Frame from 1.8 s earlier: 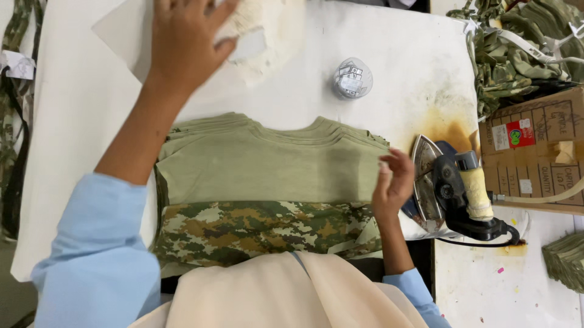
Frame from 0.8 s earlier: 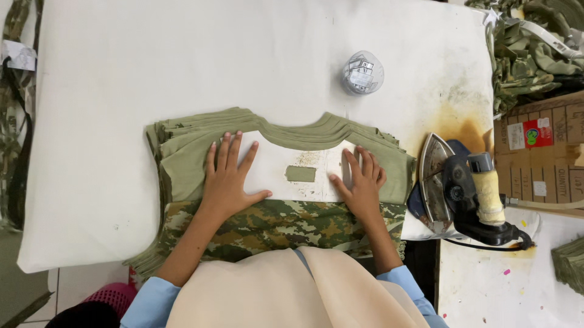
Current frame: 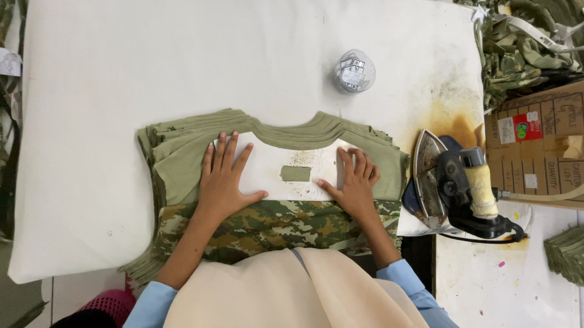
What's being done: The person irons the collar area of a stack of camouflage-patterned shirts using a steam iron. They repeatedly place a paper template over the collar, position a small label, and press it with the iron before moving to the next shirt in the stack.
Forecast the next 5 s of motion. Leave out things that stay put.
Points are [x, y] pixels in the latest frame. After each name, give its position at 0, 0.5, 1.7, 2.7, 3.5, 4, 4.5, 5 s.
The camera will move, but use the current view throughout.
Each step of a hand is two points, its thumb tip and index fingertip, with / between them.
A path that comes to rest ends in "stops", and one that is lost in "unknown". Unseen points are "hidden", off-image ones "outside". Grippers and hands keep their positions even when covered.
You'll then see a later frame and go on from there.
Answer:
white paper template with cutout: [287, 171] [289, 171] [287, 170] [285, 170] [286, 170] [287, 171] [288, 176] [267, 172]
steam iron: [454, 185] [454, 185] [454, 185] [454, 185] [454, 185] [454, 185] [453, 189] [328, 172]
small white printed label: hidden hidden [312, 167] [294, 174] stops
right hand: [316, 181]/[340, 150] [335, 155]/[351, 137] [319, 162]/[314, 151] [298, 190]/[294, 174] [299, 193]/[295, 173] [453, 157]/[484, 140] [461, 164]/[475, 168] [312, 188]/[324, 165]

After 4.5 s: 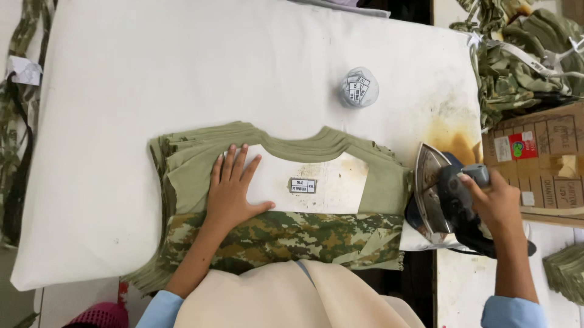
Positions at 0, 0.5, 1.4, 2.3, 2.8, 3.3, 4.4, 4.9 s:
white paper template with cutout: [294, 183] [272, 179] [290, 177] [238, 73] [220, 81] stops
steam iron: [454, 199] [335, 180] [441, 182] [458, 196] stops
green and camouflage shirt panel: hidden hidden hidden hidden [313, 246] [298, 251] [296, 195] [288, 196]
left hand: [273, 201]/[259, 152] [264, 201]/[254, 154] [237, 151]/[231, 141] [138, 56]/[149, 58] [313, 237]/[308, 229] [233, 262]/[238, 249] [258, 139]/[257, 134] [221, 157]/[211, 149]
right hand: [462, 174]/[475, 179] [319, 195]/[331, 173] [454, 160]/[463, 164] [364, 219]/[365, 220] [340, 236]/[343, 237] [363, 241]/[357, 237] [355, 152]/[362, 148] [366, 156]/[377, 155]

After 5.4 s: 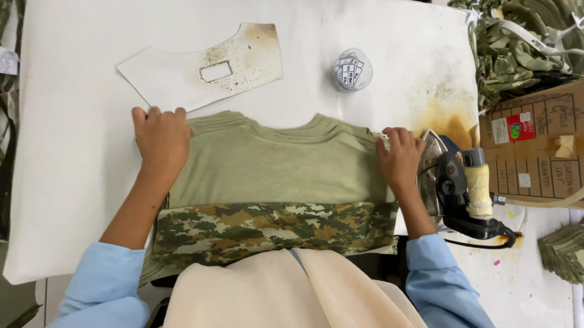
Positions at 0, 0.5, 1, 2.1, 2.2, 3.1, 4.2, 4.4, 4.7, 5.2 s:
white paper template with cutout: [209, 73] [209, 73] [209, 73] [209, 73] [209, 73] [209, 73] [209, 73] [209, 73] [208, 69] [245, 63]
stack of green camouflage shirt panels: [274, 190] [274, 190] [274, 190] [281, 193] [283, 194] [275, 170] stops
green and camouflage shirt panel: [278, 190] [276, 192] [276, 192] [280, 193] [284, 194] [277, 169] [280, 172] stops
left hand: [193, 131]/[184, 123] [217, 119]/[191, 98] [189, 147]/[128, 115] [189, 169]/[156, 154] [186, 178]/[150, 163] [194, 140]/[135, 122] [246, 138]/[241, 111] [245, 120]/[231, 93] [223, 82]/[193, 40] [242, 50]/[265, 0]
right hand: [373, 140]/[381, 133] [358, 141]/[362, 124] [374, 175]/[402, 156] [383, 174]/[406, 163] [392, 182]/[416, 173] [365, 146]/[407, 134] [339, 139]/[350, 114] [340, 132]/[349, 108] [336, 152]/[332, 146] [411, 164]/[427, 146]

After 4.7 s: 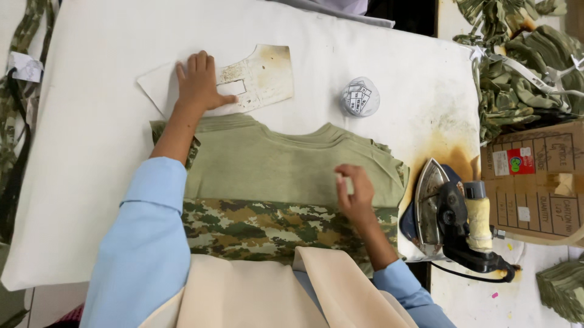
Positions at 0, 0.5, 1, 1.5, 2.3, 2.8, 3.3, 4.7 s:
white paper template with cutout: [222, 87] [261, 89] [292, 173] stops
left hand: [235, 100]/[209, 60] [259, 76]/[285, 35] [291, 185]/[294, 148] [266, 190]/[263, 149] [270, 193]/[261, 147] [272, 193]/[263, 150] stops
right hand: [341, 176]/[337, 170] [415, 193]/[431, 177] [323, 171]/[340, 150] [323, 173]/[341, 150] [322, 171]/[338, 148] [324, 170]/[340, 147] [324, 170]/[341, 148] [358, 99]/[362, 95]

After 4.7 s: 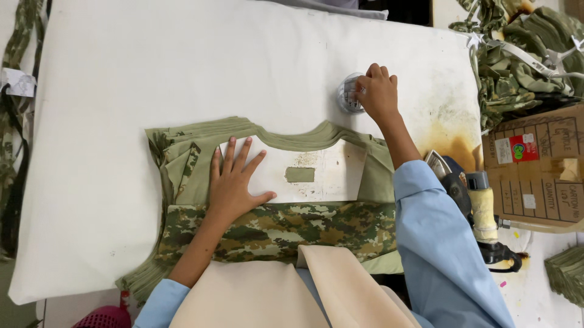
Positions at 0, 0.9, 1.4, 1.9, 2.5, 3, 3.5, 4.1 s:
white paper template with cutout: [292, 172] [289, 172] [289, 174] [291, 173] [291, 174] [292, 175] [294, 175] [264, 172]
steam iron: [464, 202] [464, 202] [464, 202] [464, 202] [464, 202] [454, 208] [443, 194] [336, 177]
left hand: [275, 196]/[264, 153] [276, 197]/[265, 154] [276, 197]/[265, 154] [276, 197]/[265, 154] [276, 197]/[265, 154] [275, 196]/[264, 153] [276, 194]/[266, 151] [244, 181]/[239, 149]
right hand: [356, 95]/[361, 90] [307, 173]/[306, 163] [306, 191]/[300, 176] [304, 195]/[297, 179] [313, 194]/[308, 178] [461, 185]/[488, 185] [440, 183]/[458, 172] [322, 194]/[331, 170]

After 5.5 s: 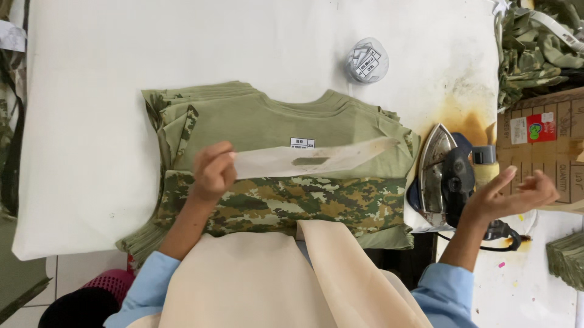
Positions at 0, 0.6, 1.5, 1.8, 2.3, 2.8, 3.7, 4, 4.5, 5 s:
white paper template with cutout: [306, 159] [221, 59] [221, 59] [221, 59] [221, 59] [223, 58] [298, 143] stops
green and camouflage shirt panel: hidden [321, 224] [299, 165] [295, 167] [289, 164] stops
left hand: [225, 153]/[230, 154] [239, 115]/[248, 103] [229, 103]/[228, 102] [261, 104]/[260, 101] [233, 142]/[215, 115] [224, 62]/[201, 28] [294, 152]/[300, 120] [270, 172]/[255, 112] stops
right hand: [510, 170]/[520, 172] [340, 216]/[341, 212] [387, 131]/[392, 132] [358, 112]/[361, 108] [355, 145]/[375, 122] [339, 157]/[337, 149] [336, 144]/[353, 121] stops

